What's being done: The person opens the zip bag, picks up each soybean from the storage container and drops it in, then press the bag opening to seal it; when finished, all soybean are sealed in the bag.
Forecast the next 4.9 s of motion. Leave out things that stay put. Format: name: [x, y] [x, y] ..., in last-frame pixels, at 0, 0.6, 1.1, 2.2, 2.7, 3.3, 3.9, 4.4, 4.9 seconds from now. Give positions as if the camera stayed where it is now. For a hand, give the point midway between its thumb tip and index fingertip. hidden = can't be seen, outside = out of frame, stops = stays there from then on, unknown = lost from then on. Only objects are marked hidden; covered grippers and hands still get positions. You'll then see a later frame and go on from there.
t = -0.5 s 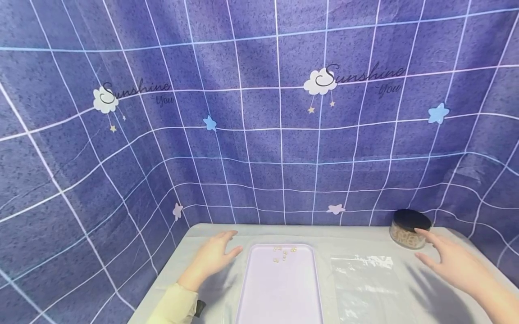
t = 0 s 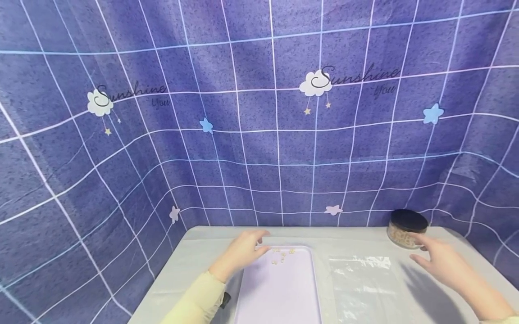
left hand: [265, 240] [302, 236] [322, 242] [327, 259] [339, 252] [343, 255] [344, 256] [348, 256] [342, 257]
right hand: [404, 245] [394, 252] [388, 256] [380, 264] [378, 257] [373, 244] [349, 256] stops

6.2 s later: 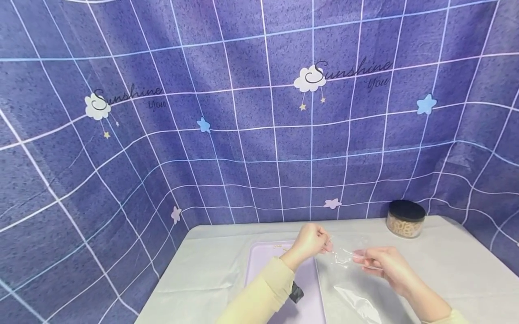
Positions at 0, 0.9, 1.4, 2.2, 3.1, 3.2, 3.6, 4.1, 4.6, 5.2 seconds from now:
soybean: hidden hidden hidden hidden [275, 255] [275, 255] [276, 250] [321, 236] [344, 239] hidden
left hand: [322, 239] [318, 231] [326, 236] [291, 233] [271, 256] [272, 256] [271, 251] [317, 234] [338, 238] [293, 238]
right hand: [360, 261] [365, 255] [345, 238] [353, 244] stops

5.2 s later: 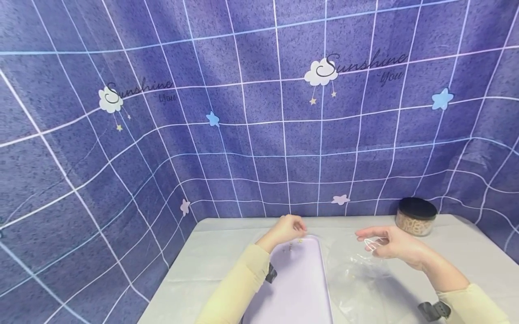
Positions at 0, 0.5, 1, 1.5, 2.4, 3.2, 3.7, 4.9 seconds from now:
soybean: [284, 251] [284, 251] [288, 248] [334, 234] hidden hidden hidden hidden
soybean: hidden hidden hidden hidden hidden [283, 239] [282, 238] [353, 238]
left hand: [300, 233] [281, 249] [284, 247] [328, 234] [323, 221] [277, 242] [275, 240] [346, 236]

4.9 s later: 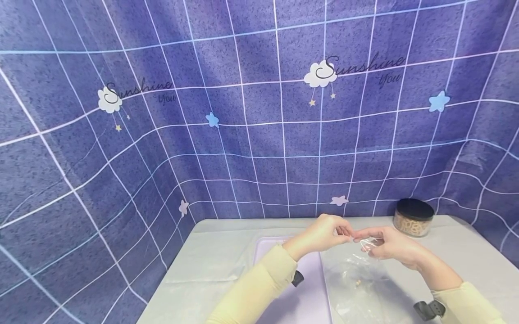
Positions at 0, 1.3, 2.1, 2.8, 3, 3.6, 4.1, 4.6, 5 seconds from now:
soybean: hidden [279, 240] [274, 241] [328, 231] [346, 234] hidden hidden hidden hidden
left hand: [345, 237] [269, 240] [265, 241] [322, 231] [340, 234] [338, 230] [291, 227] [280, 240] [281, 243]

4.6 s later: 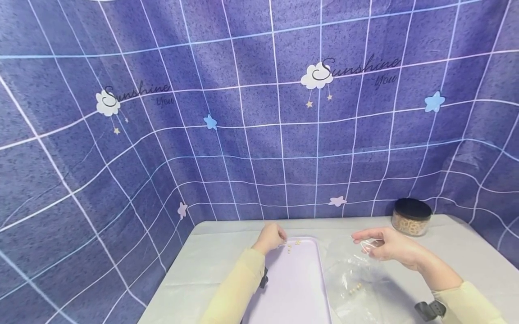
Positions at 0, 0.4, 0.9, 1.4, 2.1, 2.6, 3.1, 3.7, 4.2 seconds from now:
soybean: [285, 242] [285, 243] [286, 242] [328, 232] hidden hidden hidden hidden hidden
soybean: [283, 241] [283, 241] [283, 241] [283, 241] [283, 241] [283, 241] [283, 241] [283, 241] [322, 229]
left hand: [279, 241] [280, 244] [281, 241] [324, 230] [340, 229] [293, 225] [279, 242] [278, 242] [317, 228]

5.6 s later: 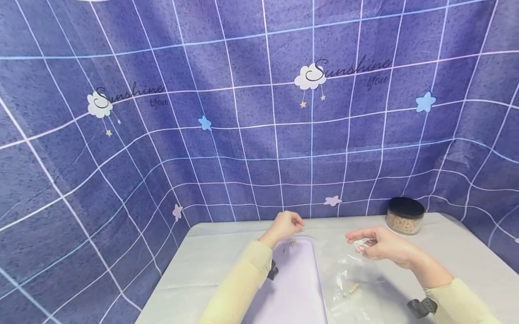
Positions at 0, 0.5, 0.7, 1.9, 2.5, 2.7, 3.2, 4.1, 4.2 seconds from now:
soybean: [285, 247] [285, 247] [285, 245] [336, 231] [350, 242] hidden hidden hidden hidden
left hand: [298, 227] [279, 244] [279, 245] [330, 229] [344, 241] [339, 232] [299, 225] [282, 246] [282, 246]

